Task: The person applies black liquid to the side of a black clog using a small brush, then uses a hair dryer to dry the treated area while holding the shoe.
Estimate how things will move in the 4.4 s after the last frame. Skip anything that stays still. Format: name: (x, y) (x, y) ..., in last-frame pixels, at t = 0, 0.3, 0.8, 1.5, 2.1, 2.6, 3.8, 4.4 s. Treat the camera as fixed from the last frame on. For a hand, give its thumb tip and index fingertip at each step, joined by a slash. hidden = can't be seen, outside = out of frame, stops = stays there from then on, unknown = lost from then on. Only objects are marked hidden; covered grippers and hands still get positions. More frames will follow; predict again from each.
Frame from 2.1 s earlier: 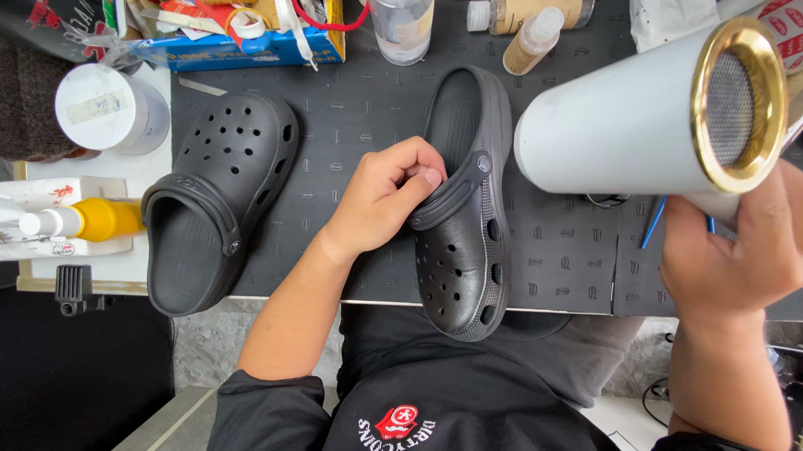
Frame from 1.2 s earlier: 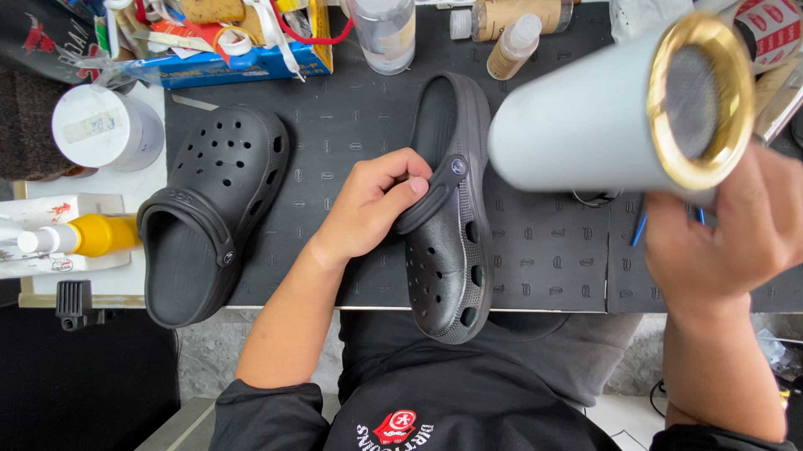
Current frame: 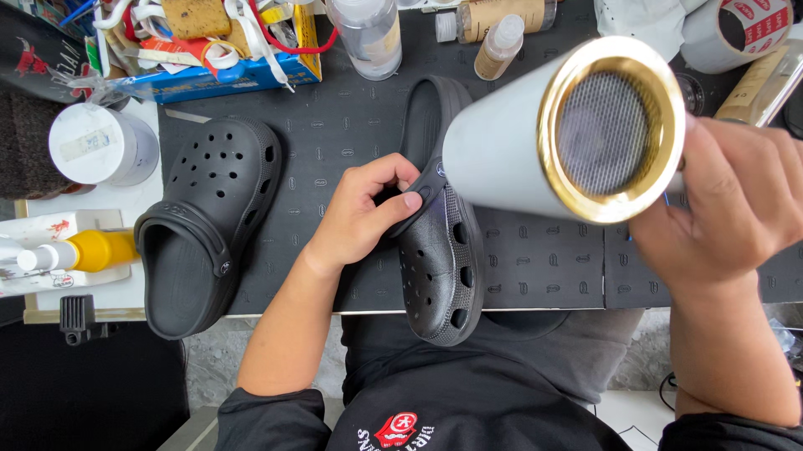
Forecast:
white hair dryer with gold rim: (567, 140) (567, 141) (540, 196) (547, 130) (539, 209) (535, 188) (572, 190) (571, 109)
right hand: (640, 164)/(673, 128) (633, 159)/(671, 123) (603, 189)/(640, 158) (622, 147)/(650, 120) (604, 192)/(640, 165) (598, 184)/(632, 161) (632, 196)/(657, 179) (641, 157)/(659, 130)

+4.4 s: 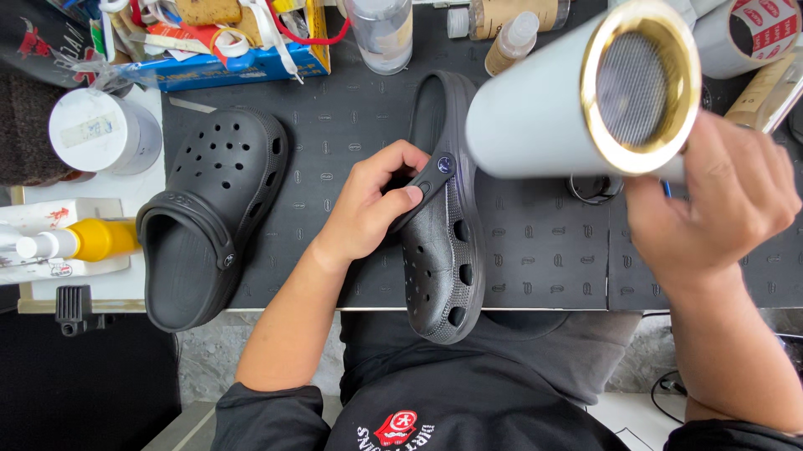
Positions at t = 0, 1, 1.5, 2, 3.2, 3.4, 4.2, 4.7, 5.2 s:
white hair dryer with gold rim: (586, 105) (571, 139) (573, 134) (584, 209) (634, 289) (623, 292) (587, 231) (555, 264) (559, 262)
left hand: (417, 194)/(427, 175) (412, 191)/(437, 176) (413, 193)/(436, 174) (420, 192)/(435, 173) (409, 220)/(428, 196) (410, 222)/(428, 198) (416, 221)/(432, 193) (428, 204)/(434, 177) (429, 200)/(427, 194)
right hand: (655, 155)/(676, 127) (636, 166)/(660, 141) (633, 166)/(656, 141) (633, 216)/(653, 197) (631, 280)/(647, 270) (632, 275)/(648, 263) (616, 231)/(649, 209) (613, 231)/(637, 209) (615, 233)/(637, 210)

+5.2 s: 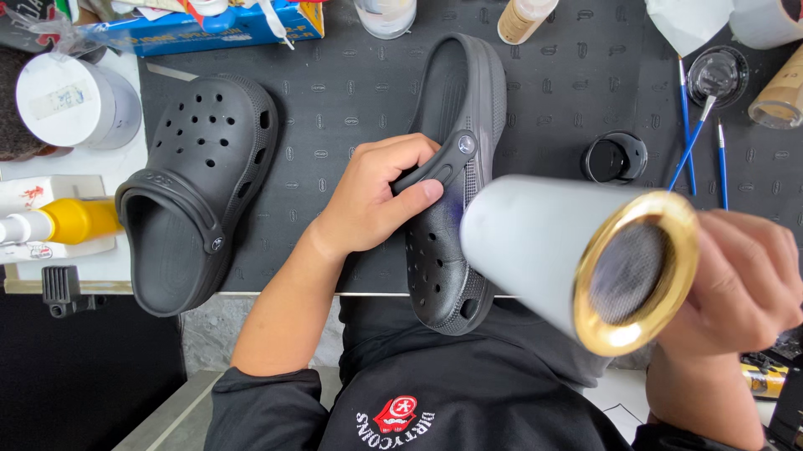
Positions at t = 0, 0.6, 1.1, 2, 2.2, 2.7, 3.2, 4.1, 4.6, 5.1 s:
black clog: (454, 184) (453, 183) (457, 184) (455, 183) (456, 179) (438, 160) (439, 154) (442, 149) (458, 182) (452, 215)
white hair dryer with gold rim: (581, 258) (574, 222) (573, 324) (578, 364) (610, 351) (682, 301) (654, 348) (628, 313) (644, 226) (656, 154)
left hand: (441, 186)/(438, 178) (442, 188)/(429, 182) (433, 185)/(409, 183) (448, 191)/(453, 175) (450, 196)/(452, 175) (427, 153)/(419, 142) (432, 158)/(421, 141) (440, 207)/(433, 174) (435, 233)/(433, 203) (420, 238)/(416, 218)
right hand: (648, 230)/(679, 207) (634, 219)/(670, 188) (635, 285)/(669, 262) (613, 322)/(666, 307) (639, 320)/(696, 288) (701, 298)/(740, 272) (641, 340)/(721, 334) (645, 297)/(709, 281) (662, 230)/(710, 217) (680, 185)/(725, 162)

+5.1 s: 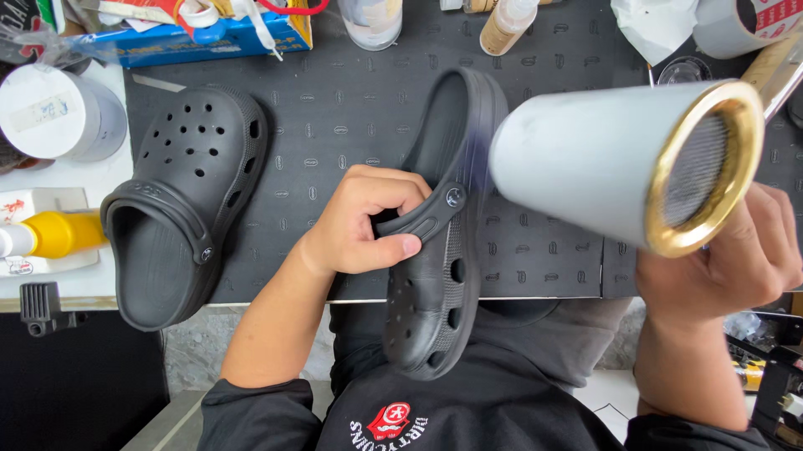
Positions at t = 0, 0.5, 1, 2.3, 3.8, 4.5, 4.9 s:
black clog: (440, 223) (429, 245) (432, 246) (458, 167) (426, 133) (421, 136) (430, 131)
white hair dryer with gold rim: (627, 163) (620, 141) (588, 170) (684, 45) (628, 228) (675, 314) (684, 311)
left hand: (411, 246)/(406, 228) (404, 239)/(398, 233) (405, 231)/(402, 230) (445, 232)/(448, 187) (439, 234)/(439, 190) (437, 229)/(425, 182) (436, 218)/(425, 174)
right hand: (651, 191)/(688, 169) (652, 173)/(696, 138) (648, 172)/(703, 134) (697, 135)/(765, 75) (681, 215)/(747, 180) (718, 304)/(773, 288) (701, 301)/(759, 285)

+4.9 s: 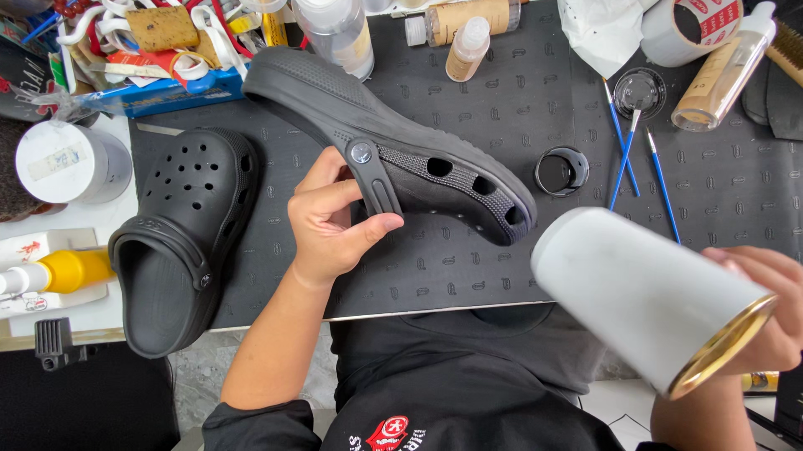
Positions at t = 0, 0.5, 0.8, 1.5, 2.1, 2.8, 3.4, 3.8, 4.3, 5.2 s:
black clog: (391, 148) (424, 204) (414, 235) (408, 240) (409, 240) (411, 239) (411, 240) (412, 240) (412, 242) (390, 182)
white hair dryer with gold rim: (651, 298) (594, 279) (541, 255) (520, 189) (528, 145) (521, 161) (521, 165) (526, 188) (523, 237) (565, 369)
left hand: (404, 225)/(391, 186) (395, 233)/(395, 219) (386, 247)/(386, 229) (382, 242)/(380, 228) (383, 244)/(389, 226) (389, 246)/(392, 229) (390, 247)/(392, 229) (388, 247)/(390, 229) (387, 249)/(397, 224) (368, 224)/(354, 212)
right hand: (665, 288)/(714, 266) (652, 253)/(668, 247) (610, 215)/(630, 197) (583, 193)/(601, 169) (579, 182)/(600, 158) (570, 186)/(598, 161) (585, 181)/(603, 152) (589, 204)/(605, 175) (579, 223)/(596, 205) (620, 345)/(636, 306)

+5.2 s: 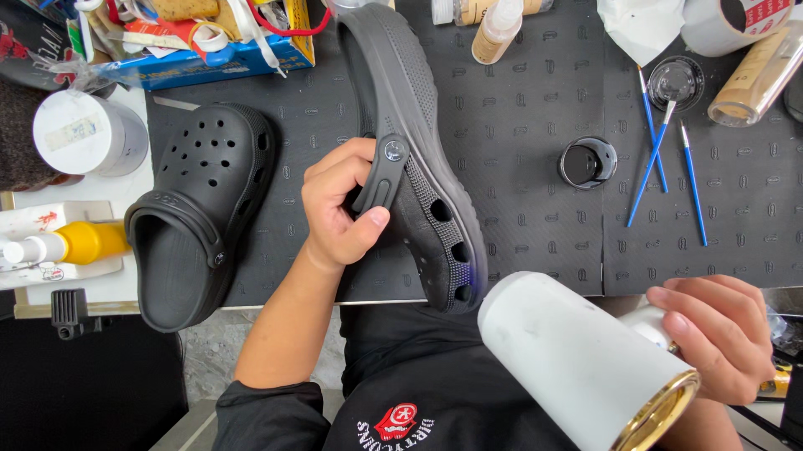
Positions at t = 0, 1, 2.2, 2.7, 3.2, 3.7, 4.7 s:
black clog: (412, 165) (443, 222) (421, 225) (420, 216) (439, 198) (439, 201) (440, 209)
white hair dryer with gold rim: (587, 366) (623, 220) (551, 197) (712, 124) outside outside outside
blue paintbrush: (650, 163) (650, 163) (650, 163) (650, 163) (650, 163) (650, 163) outside
left hand: (388, 209)/(372, 196) (401, 252)/(398, 230) (391, 227)/(390, 212) (386, 224)/(380, 210) (405, 221)/(388, 206) (403, 212)/(390, 200) (406, 213)/(398, 201)
right hand: (645, 342)/(665, 304) (640, 242)/(675, 223) (612, 205)/(650, 194) (707, 209)/(748, 188) outside (677, 167)/(670, 149) (780, 124)/(772, 127)

